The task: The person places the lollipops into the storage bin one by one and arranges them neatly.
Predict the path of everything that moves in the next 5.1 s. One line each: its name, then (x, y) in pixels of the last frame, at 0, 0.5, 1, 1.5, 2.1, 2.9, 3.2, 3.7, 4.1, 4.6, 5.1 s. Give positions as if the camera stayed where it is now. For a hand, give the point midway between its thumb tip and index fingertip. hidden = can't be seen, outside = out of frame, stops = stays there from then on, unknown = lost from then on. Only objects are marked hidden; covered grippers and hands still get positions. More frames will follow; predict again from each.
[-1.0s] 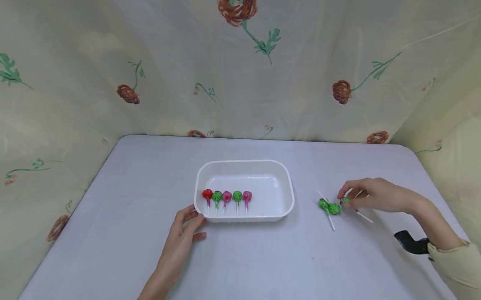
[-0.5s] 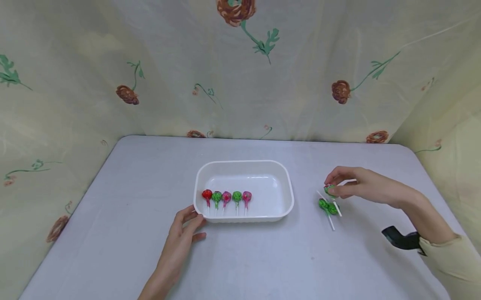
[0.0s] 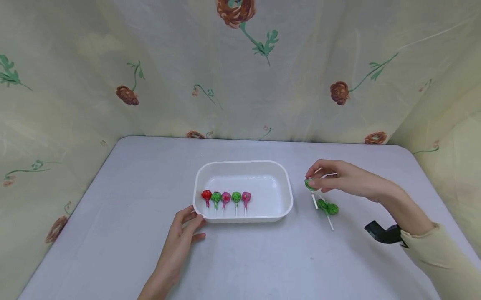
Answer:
green lollipop with pink-marked wrapper: (310, 185) (291, 183) (278, 181) (269, 183) (262, 189) (257, 194) (254, 196) stops
right hand: (311, 180) (293, 177) (280, 177) (273, 179) (266, 185) (260, 189) (259, 191) stops

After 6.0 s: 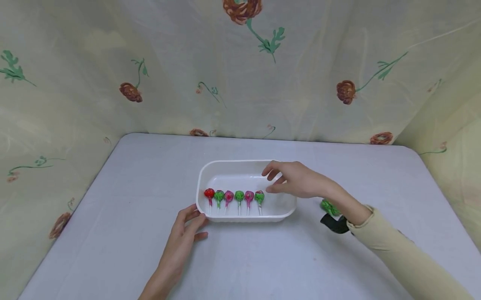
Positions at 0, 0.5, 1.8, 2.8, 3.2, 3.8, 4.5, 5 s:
green lollipop: (325, 206) (325, 206) (325, 206) (327, 206) (322, 206) (321, 195) (307, 181) (296, 180)
green lollipop with red-marked wrapper: (335, 211) (335, 211) (345, 215) (341, 216) stops
right hand: (270, 181) (288, 174) (325, 186) (326, 199) (318, 201) (317, 191) (304, 177) (296, 176)

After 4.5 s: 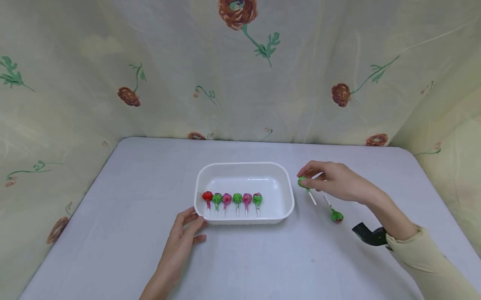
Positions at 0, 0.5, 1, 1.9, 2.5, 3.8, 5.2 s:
green lollipop: (304, 182) (292, 182) (282, 184) (269, 190) (266, 195) (267, 199) (267, 199)
right hand: (301, 179) (292, 178) (282, 180) (271, 186) (268, 190) (267, 193) (288, 186)

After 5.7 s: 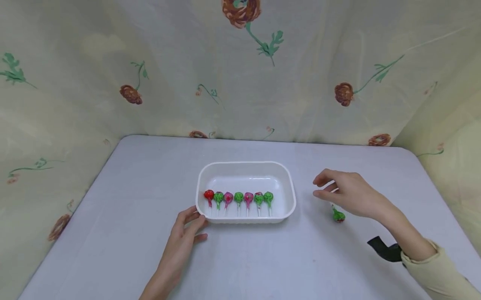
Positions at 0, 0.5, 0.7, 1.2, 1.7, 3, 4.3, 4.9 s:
green lollipop with red-marked wrapper: (338, 216) (338, 216) (338, 216) (337, 213) (336, 206) (287, 186) (276, 193) (276, 197)
right hand: (314, 188) (330, 196) (334, 199) (334, 211) (332, 205) (290, 183) (278, 189) (281, 190)

